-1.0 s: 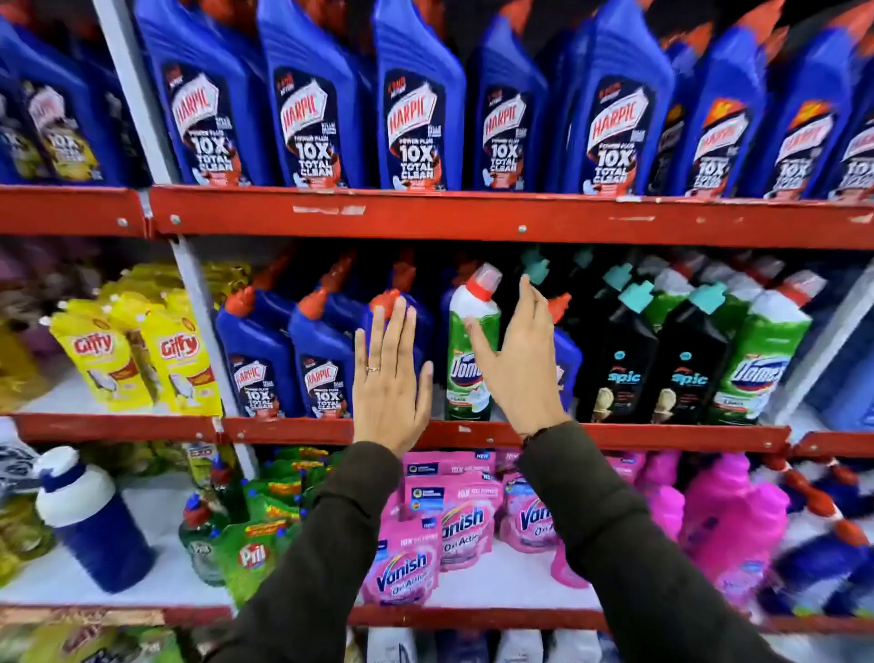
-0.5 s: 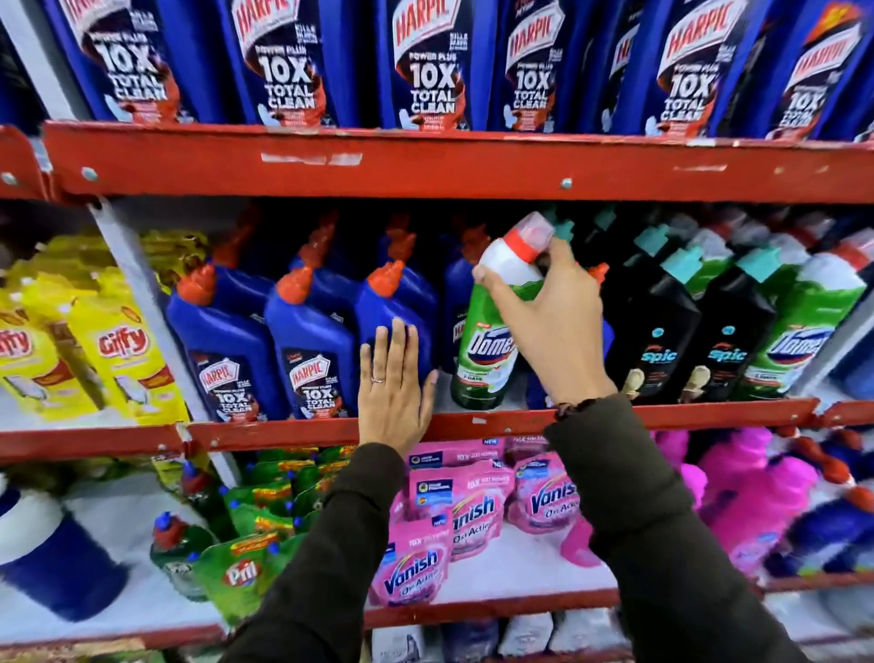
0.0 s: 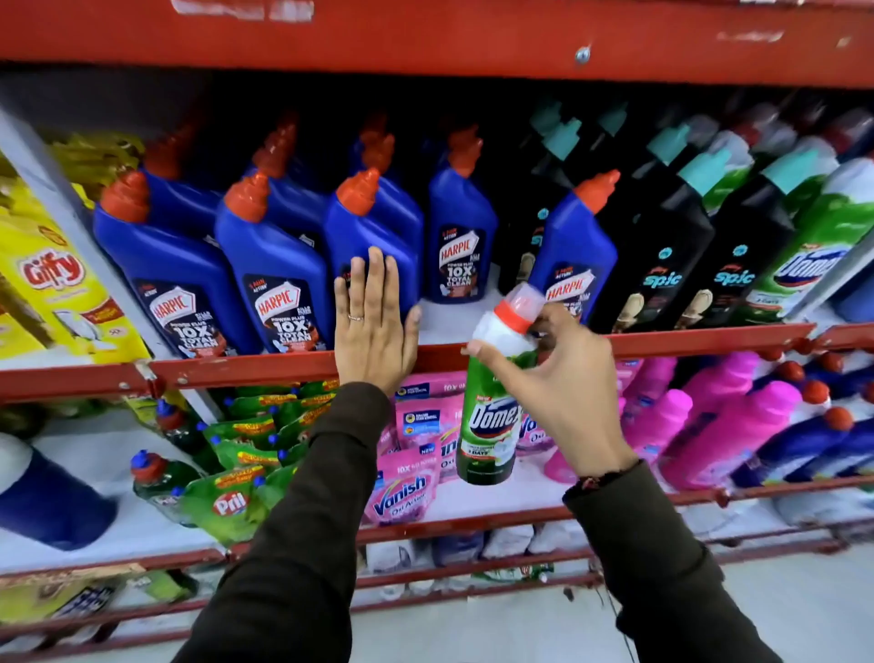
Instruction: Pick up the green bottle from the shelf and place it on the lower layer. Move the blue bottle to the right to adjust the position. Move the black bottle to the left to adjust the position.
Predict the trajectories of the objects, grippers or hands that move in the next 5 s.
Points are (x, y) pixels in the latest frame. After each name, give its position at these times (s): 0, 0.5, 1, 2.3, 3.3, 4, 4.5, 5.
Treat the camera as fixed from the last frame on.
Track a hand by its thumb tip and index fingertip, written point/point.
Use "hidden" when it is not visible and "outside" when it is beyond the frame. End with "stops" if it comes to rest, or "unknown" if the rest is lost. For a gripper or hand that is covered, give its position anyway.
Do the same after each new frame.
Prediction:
green Domex bottle: (494, 396) (487, 464) stops
blue Harpic bottle: (572, 262) (572, 262) (572, 262) (469, 272) stops
black Spic bottle with teal cap: (739, 253) (739, 253) (739, 253) (739, 253) (749, 247) (578, 252) (558, 260) (564, 258)
right hand: (473, 341)/(514, 320) (470, 450)/(504, 424) (510, 375)/(555, 333) (454, 236)/(509, 192) (795, 158)/(799, 200) (589, 156)/(604, 180) (557, 199)/(601, 187) (467, 460)/(512, 431)

